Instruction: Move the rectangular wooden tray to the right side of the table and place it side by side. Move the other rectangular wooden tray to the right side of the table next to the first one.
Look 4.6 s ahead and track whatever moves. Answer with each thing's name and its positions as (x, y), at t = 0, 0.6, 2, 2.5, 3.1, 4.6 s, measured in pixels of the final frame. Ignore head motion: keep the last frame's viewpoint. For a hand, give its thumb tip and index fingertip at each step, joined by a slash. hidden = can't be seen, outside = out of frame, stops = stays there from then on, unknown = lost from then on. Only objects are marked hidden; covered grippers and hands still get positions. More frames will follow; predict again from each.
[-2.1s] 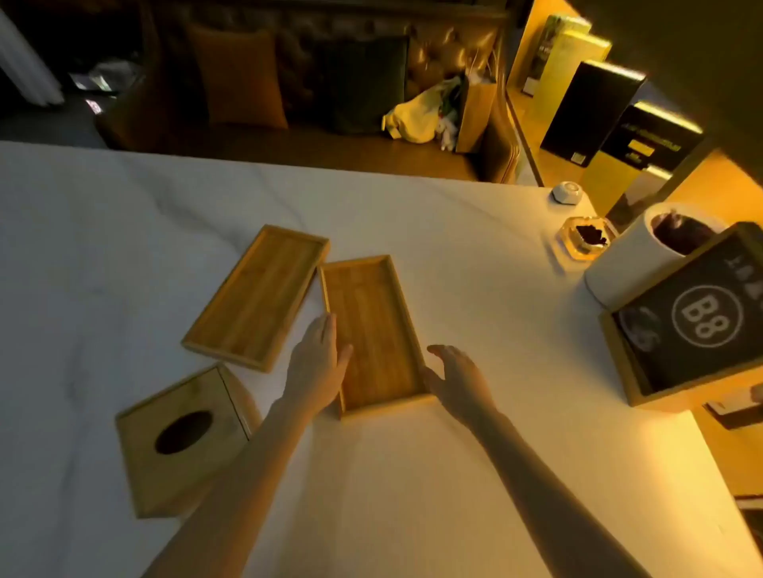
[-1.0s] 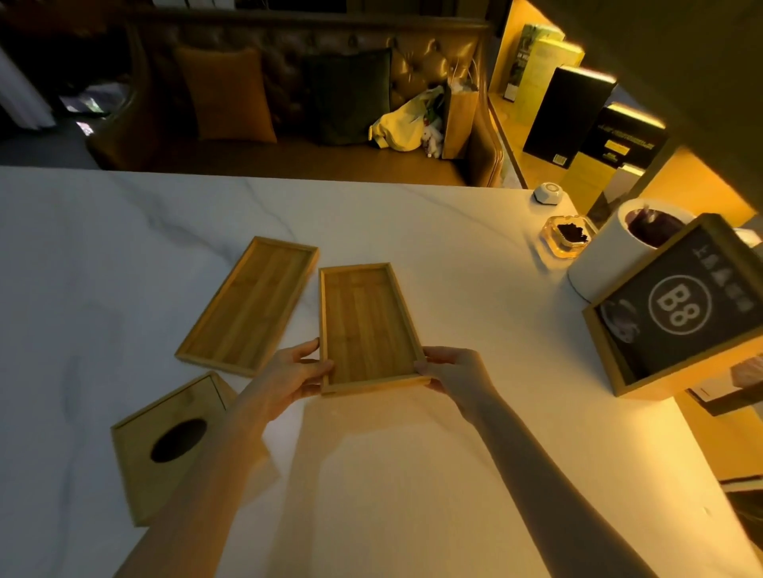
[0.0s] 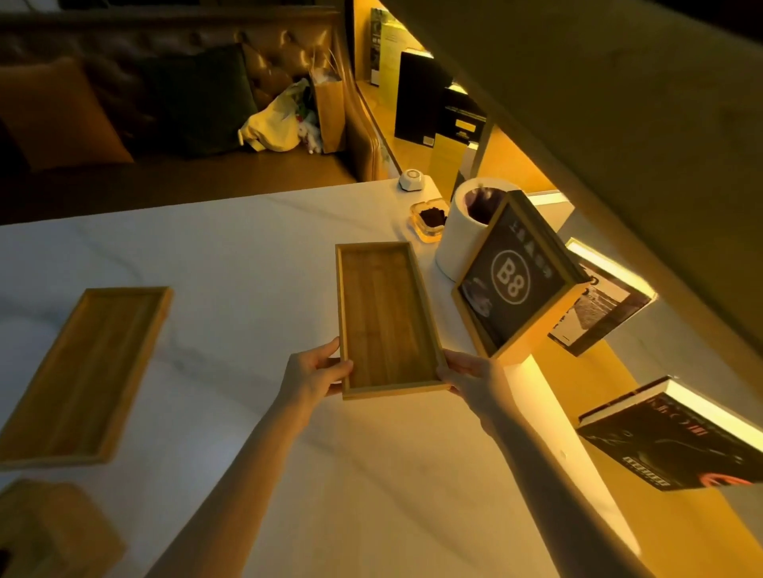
rectangular wooden tray: (386, 317) (415, 314) (414, 308) (419, 309) stops
left hand: (350, 360)/(342, 340) (382, 348)/(375, 330) (393, 380)/(383, 353) (405, 384)/(392, 360) (408, 395)/(399, 361) (51, 375)/(58, 363)
right hand: (440, 366)/(437, 353) (463, 357)/(460, 346) (436, 392)/(452, 364) (449, 392)/(465, 361) (454, 393)/(468, 366) (139, 375)/(154, 381)

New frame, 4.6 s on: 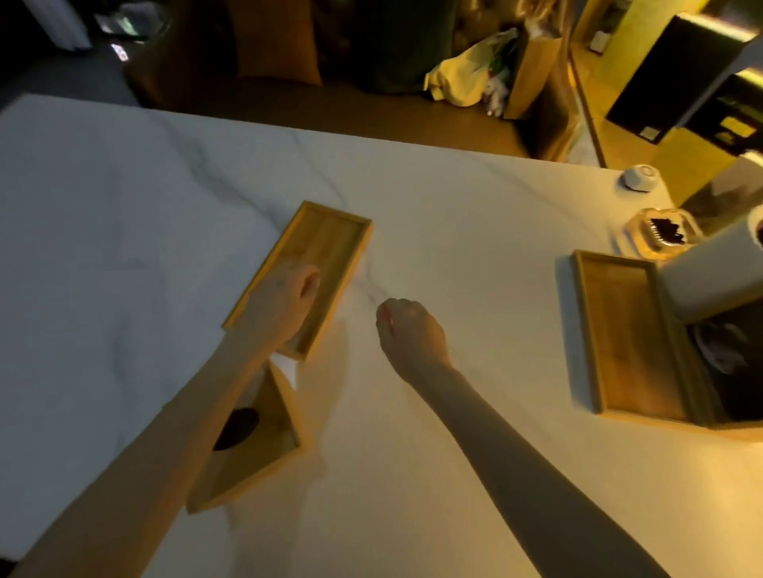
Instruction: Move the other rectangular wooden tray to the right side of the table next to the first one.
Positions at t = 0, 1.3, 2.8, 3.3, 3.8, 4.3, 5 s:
rectangular wooden tray: (306, 272) (327, 271) (508, 303) (517, 309) (513, 309) (515, 310) (531, 311)
left hand: (315, 276)/(316, 267) (272, 299)/(275, 277) (480, 341)/(474, 315) (487, 345)/(480, 320) (481, 342)/(470, 315) (479, 345)/(470, 317) (508, 399)/(480, 355)
right hand: (384, 304)/(385, 312) (346, 316)/(338, 293) (564, 370)/(559, 345) (571, 375)/(567, 349) (559, 377)/(561, 363) (563, 379)/(566, 367) (547, 417)/(562, 382)

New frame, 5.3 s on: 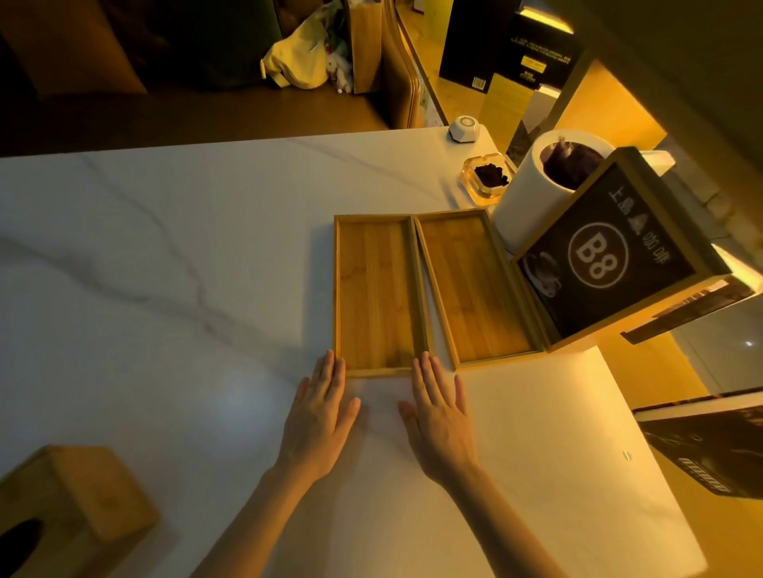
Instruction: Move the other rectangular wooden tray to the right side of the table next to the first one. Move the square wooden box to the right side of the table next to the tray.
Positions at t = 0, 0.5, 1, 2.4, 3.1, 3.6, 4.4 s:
square wooden box with oval hole: (58, 521) (58, 521) (58, 521) (58, 521) (58, 521) (64, 523) (275, 402)
left hand: (358, 399)/(338, 355) (367, 401)/(347, 357) (382, 409)/(360, 364) (295, 396)/(294, 393) outside outside (183, 431)/(178, 407)
right hand: (399, 398)/(416, 357) (410, 392)/(427, 360) (424, 397)/(440, 361) (357, 363)/(370, 376) (65, 558)/(121, 468) (66, 566)/(106, 529) (298, 451)/(307, 434)

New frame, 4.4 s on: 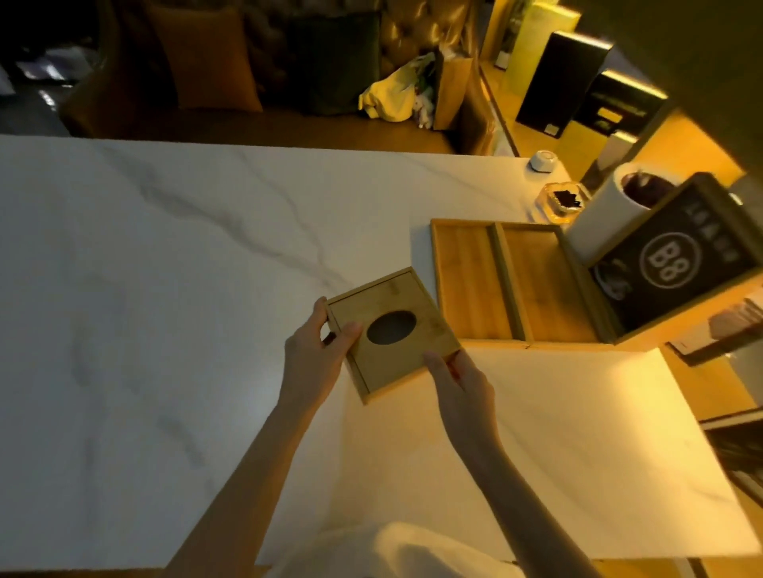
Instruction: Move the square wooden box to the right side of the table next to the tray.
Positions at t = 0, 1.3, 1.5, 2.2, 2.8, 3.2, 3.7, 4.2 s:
square wooden box with oval hole: (392, 331) (606, 399) (607, 399) (607, 398) (613, 395) (632, 387) (659, 378) (667, 375)
left hand: (354, 318)/(345, 306) (598, 383)/(561, 345) (596, 384)/(561, 348) (609, 402)/(578, 345) (622, 408)/(583, 355) (647, 400)/(609, 344) (664, 391)/(641, 335) (677, 387)/(645, 332)
right hand: (428, 351)/(427, 349) (669, 411)/(660, 404) (679, 412)/(658, 402) (648, 425)/(688, 410) (616, 413)/(676, 407) (628, 404)/(690, 399) (657, 396)/(718, 387) (669, 392)/(723, 380)

